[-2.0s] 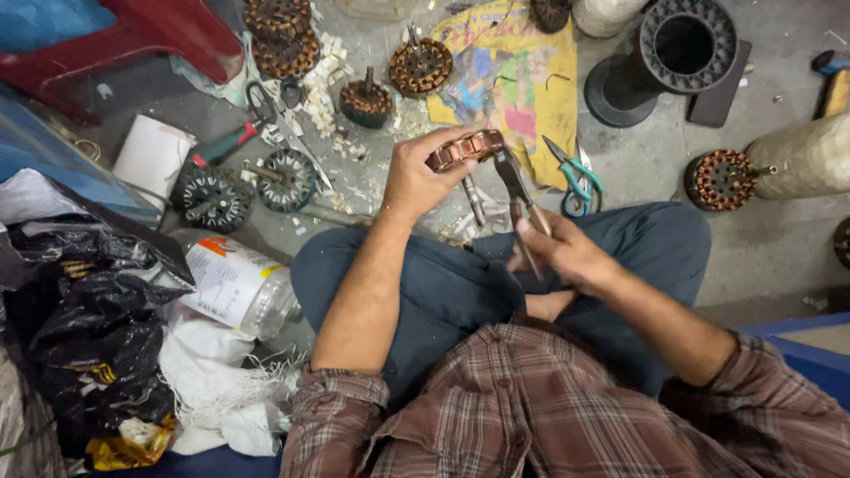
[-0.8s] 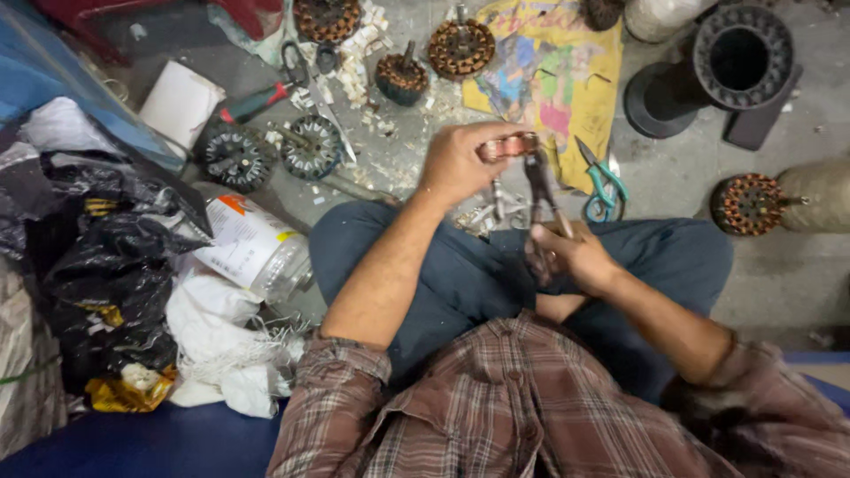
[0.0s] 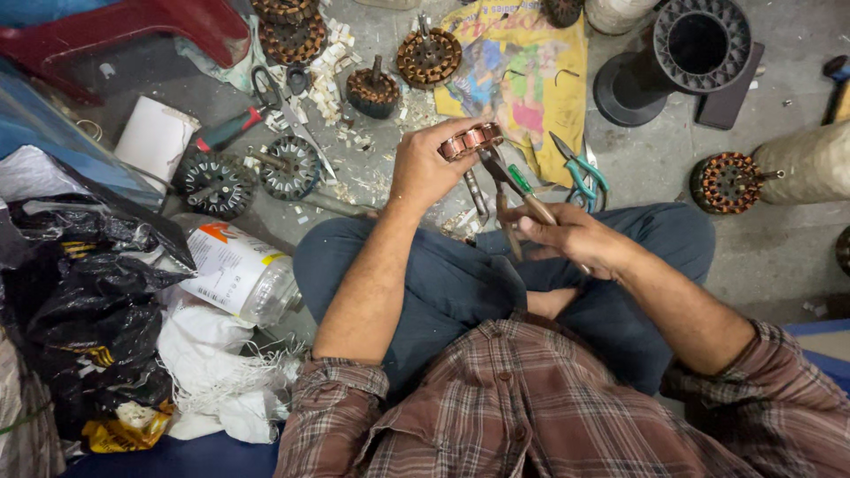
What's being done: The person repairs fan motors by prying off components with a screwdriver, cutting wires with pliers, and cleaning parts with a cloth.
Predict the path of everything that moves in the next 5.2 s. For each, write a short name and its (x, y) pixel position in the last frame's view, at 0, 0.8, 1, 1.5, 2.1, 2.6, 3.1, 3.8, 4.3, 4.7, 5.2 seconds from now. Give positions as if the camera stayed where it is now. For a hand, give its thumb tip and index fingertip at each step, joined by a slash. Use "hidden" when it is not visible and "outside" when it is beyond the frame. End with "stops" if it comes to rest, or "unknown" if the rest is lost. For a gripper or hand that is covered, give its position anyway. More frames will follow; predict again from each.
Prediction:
brown-handled cutting pliers: (511, 194) (523, 196) (526, 194) (521, 198) (525, 191) (514, 197) (512, 196) (519, 188) (529, 200) (523, 195) (525, 194)
left hand: (477, 158)/(480, 115) (485, 161)/(492, 119) (485, 157)/(490, 114) (479, 155)/(481, 115) (483, 161)/(484, 119) (482, 163)/(486, 121) (476, 157)/(483, 115) (481, 158)/(483, 116) (488, 161)/(498, 119) (483, 153)/(485, 113) (483, 160)/(487, 121)
right hand: (522, 223)/(505, 219) (521, 220)/(513, 234) (511, 223)/(521, 236) (533, 226)/(509, 228) (530, 221)/(521, 213) (496, 225)/(509, 235) (527, 229)/(506, 221) (524, 220)/(522, 207) (516, 223)/(525, 241) (532, 221)/(515, 225) (539, 219)/(519, 219)

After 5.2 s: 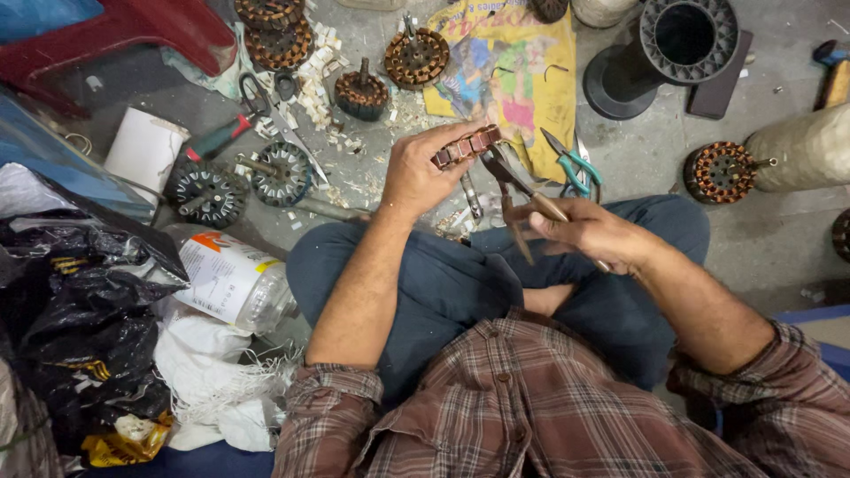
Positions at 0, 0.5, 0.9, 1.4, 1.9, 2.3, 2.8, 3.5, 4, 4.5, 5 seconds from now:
copper-wound fan motor stator: (466, 146) (466, 151) (468, 150) (405, 113) (404, 105) (379, 89) (377, 78) (410, 94) (422, 93) (436, 87) (430, 100)
brown-handled cutting pliers: (518, 194) (514, 199) (511, 205) (524, 182) (520, 146) stops
teal-handled long-nose pliers: (567, 161) (567, 161) (567, 161) (567, 161) (573, 154) (581, 146) (563, 160) (436, 181) (437, 185) (418, 198) (463, 193)
left hand: (475, 161)/(478, 122) (476, 164)/(482, 123) (479, 158)/(479, 119) (407, 100)/(386, 80) (374, 98)/(381, 84) (364, 95)/(376, 80) (368, 88)/(357, 69) (385, 90)/(377, 66) (403, 92)/(381, 71) (399, 113)/(400, 73) (397, 100)/(385, 79)
right hand: (533, 219)/(513, 219) (521, 227)/(509, 226) (496, 225)/(509, 232) (522, 200)/(532, 207) (564, 159)/(577, 149) (565, 168)/(589, 157) (562, 165)/(578, 179) (495, 196)/(488, 195) (494, 184)/(505, 191) (514, 173)/(508, 219) (513, 199)/(518, 215)

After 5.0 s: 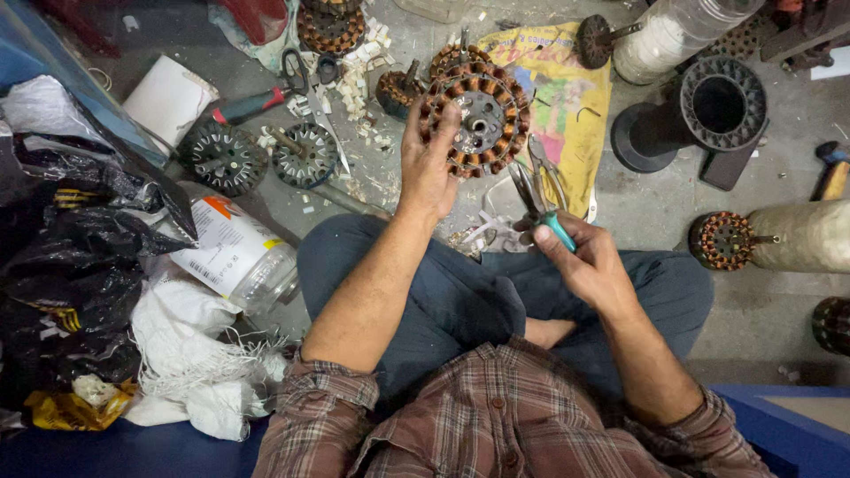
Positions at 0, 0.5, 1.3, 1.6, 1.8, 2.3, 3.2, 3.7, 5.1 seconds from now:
copper-wound fan motor stator: (475, 119) (483, 127) (486, 134) (485, 131) (486, 131) (483, 133) (473, 123) (481, 138) (479, 129)
teal-handled long-nose pliers: (539, 215) (545, 212) (529, 238) (514, 231) (513, 233) (514, 230) (536, 216) (529, 233) (509, 227)
left hand: (447, 113)/(434, 91) (455, 117)/(449, 90) (449, 111)/(461, 97) (448, 112)/(457, 95) (451, 113)/(461, 95) (463, 109)/(458, 95) (438, 111)/(437, 93) (453, 122)/(456, 105) (450, 111)/(431, 98)
right hand: (536, 230)/(536, 246) (540, 227)/(546, 243) (557, 255)/(537, 288) (541, 241)/(507, 265) (540, 232)/(513, 269) (507, 244)/(514, 267) (528, 234)/(517, 232) (536, 235)/(541, 272) (494, 241)/(502, 262)

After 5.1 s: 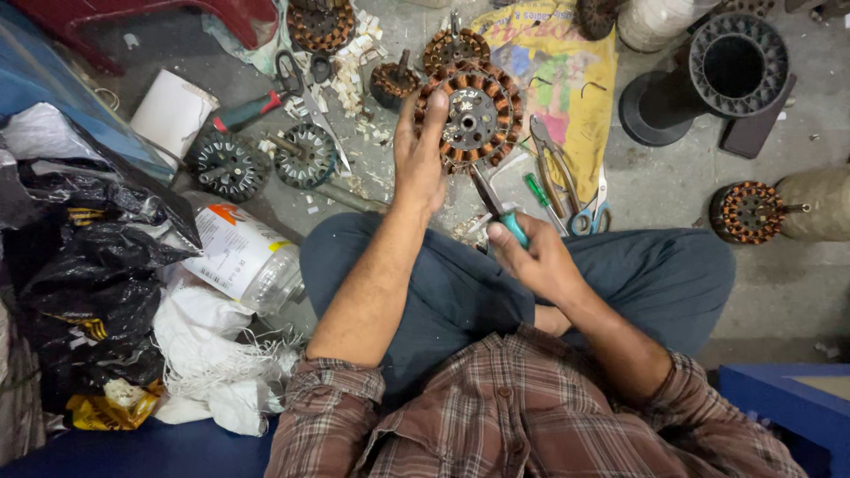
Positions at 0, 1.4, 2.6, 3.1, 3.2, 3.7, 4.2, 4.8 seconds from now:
copper-wound fan motor stator: (467, 117) (470, 118) (456, 98) (448, 105) (447, 104) (457, 107) stops
teal-handled long-nose pliers: (501, 215) (509, 215) (469, 208) (512, 201) (513, 201) (517, 200) (504, 212) (492, 213)
left hand: (436, 102)/(418, 89) (426, 105)/(435, 88) (423, 113)/(410, 93) (409, 106)/(405, 83) (411, 107)/(405, 82) (419, 108)/(415, 82) (417, 106)/(431, 84) (418, 110)/(422, 84)
right hand: (490, 230)/(499, 250) (536, 231)/(508, 253) (473, 226)/(454, 245) (507, 220)/(504, 228) (507, 220)/(504, 231) (509, 216)/(508, 228) (521, 225)/(500, 253) (516, 216)/(493, 249)

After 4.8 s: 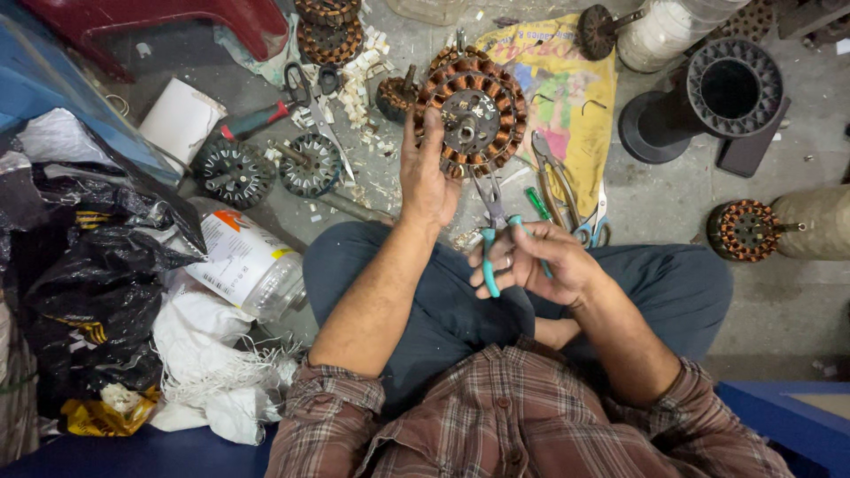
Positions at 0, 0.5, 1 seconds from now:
teal-handled long-nose pliers: (498, 222) (496, 223) (492, 244)
right hand: (522, 225)/(498, 257) (496, 234)/(498, 259) (487, 261)/(474, 263)

